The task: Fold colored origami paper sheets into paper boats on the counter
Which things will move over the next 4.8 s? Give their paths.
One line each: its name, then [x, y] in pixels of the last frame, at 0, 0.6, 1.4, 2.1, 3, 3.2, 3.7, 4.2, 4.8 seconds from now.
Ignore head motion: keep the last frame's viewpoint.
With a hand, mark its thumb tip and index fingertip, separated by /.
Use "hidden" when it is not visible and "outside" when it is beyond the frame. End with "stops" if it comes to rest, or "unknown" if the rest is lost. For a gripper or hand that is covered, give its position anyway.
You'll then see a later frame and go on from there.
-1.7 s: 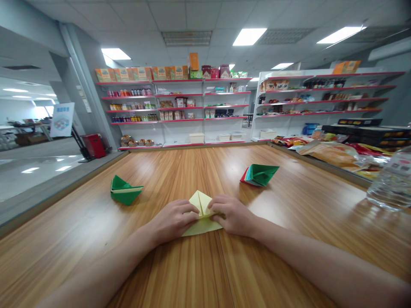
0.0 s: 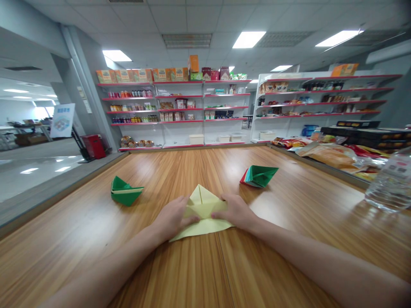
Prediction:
pale yellow origami paper: [202, 214] [201, 214] [203, 212] [211, 192] [206, 210] [205, 209] [207, 207] [207, 199] [205, 212]
left hand: [198, 218]/[195, 205] [190, 215]/[199, 215] [200, 226]/[204, 207] [205, 211]/[213, 212] [206, 214]/[208, 194] [207, 213]/[207, 192] [205, 213]/[204, 191] [203, 206]/[199, 182] [197, 205]/[201, 197]
right hand: [212, 215]/[219, 208] [218, 214]/[210, 217] [212, 208]/[209, 203] [208, 209]/[210, 212] [209, 207]/[210, 202] [207, 210]/[210, 203] [212, 209]/[213, 194] [214, 209]/[213, 184] [217, 204]/[205, 189]

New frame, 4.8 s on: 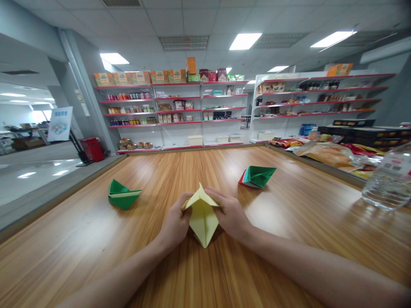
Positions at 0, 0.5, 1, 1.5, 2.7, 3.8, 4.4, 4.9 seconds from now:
pale yellow origami paper: [203, 215] [201, 223] [201, 227] [216, 227] [208, 226] [200, 216] [207, 220] [200, 215]
left hand: [195, 208]/[199, 200] [195, 212]/[195, 206] [202, 220]/[201, 215] [202, 217]/[201, 197] [202, 215]/[207, 200] [192, 210]/[202, 203] [194, 204]/[193, 193] [197, 215]/[202, 201]
right hand: [215, 206]/[202, 191] [212, 212]/[198, 210] [208, 238]/[205, 240] [210, 199]/[212, 214] [208, 208]/[204, 212] [216, 208]/[209, 203] [215, 211]/[204, 210] [210, 226]/[196, 222]

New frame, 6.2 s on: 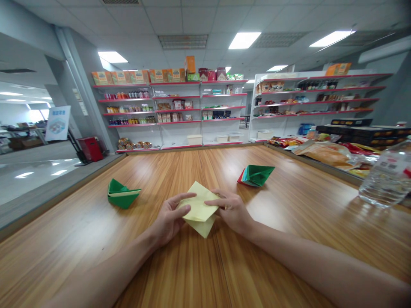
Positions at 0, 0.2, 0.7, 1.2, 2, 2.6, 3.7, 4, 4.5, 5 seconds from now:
pale yellow origami paper: [200, 208] [201, 206] [199, 210] [202, 220] [201, 222] [193, 201] [200, 211] [198, 206] [200, 210] [201, 203]
left hand: [192, 209]/[196, 196] [199, 212]/[199, 205] [192, 199]/[194, 206] [197, 203]/[199, 194] [196, 201]/[202, 204] [183, 191]/[193, 197] [200, 214]/[203, 209] [201, 215]/[204, 204] [198, 202]/[197, 222] [199, 205]/[195, 188]
right hand: [211, 206]/[204, 203] [209, 205]/[205, 198] [210, 197]/[206, 206] [207, 205]/[213, 215] [210, 199]/[207, 209] [209, 214]/[197, 202] [206, 216]/[204, 214] [204, 211]/[206, 217] [208, 202]/[207, 202] [205, 204]/[202, 208]

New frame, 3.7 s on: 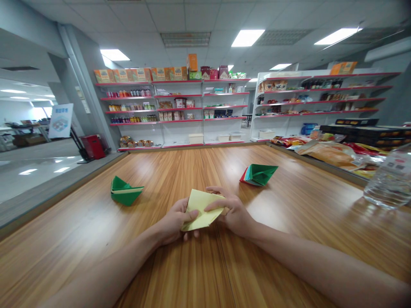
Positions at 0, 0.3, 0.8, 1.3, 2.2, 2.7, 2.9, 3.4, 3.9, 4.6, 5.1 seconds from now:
pale yellow origami paper: [203, 210] [202, 204] [203, 208] [204, 201] [204, 208] [206, 201] [204, 199] [206, 211] [207, 217] [199, 215] [200, 214]
left hand: [204, 212]/[206, 207] [205, 213]/[207, 202] [201, 200]/[201, 220] [203, 203]/[199, 186] [212, 216]/[211, 189] [199, 203]/[202, 190] [200, 205]/[206, 199] [206, 210]/[208, 199] [207, 210]/[209, 205] [189, 193]/[188, 193] [197, 200]/[200, 194]
right hand: [209, 214]/[207, 213] [207, 210]/[210, 215] [212, 200]/[210, 200] [208, 202]/[205, 207] [208, 210]/[202, 192] [213, 198]/[206, 187] [214, 200]/[205, 188] [207, 217]/[203, 206] [210, 205]/[208, 210] [214, 201]/[213, 208] [205, 216]/[208, 210]

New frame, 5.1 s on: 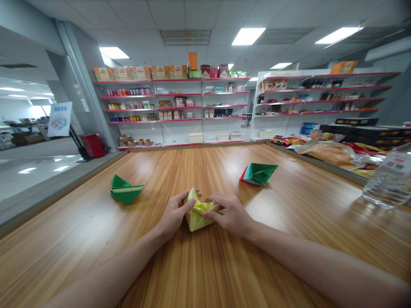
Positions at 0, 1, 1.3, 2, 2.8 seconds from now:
pale yellow origami paper: [200, 212] [198, 208] [196, 200] [193, 193] [192, 198]
left hand: [197, 199]/[200, 192] [185, 186]/[189, 193] [173, 180]/[178, 183] [195, 198]/[198, 195] [199, 200]/[201, 203]
right hand: [205, 214]/[208, 209] [209, 202]/[209, 203] [212, 199]/[214, 202] [206, 216]/[222, 222] [203, 229]/[211, 233]

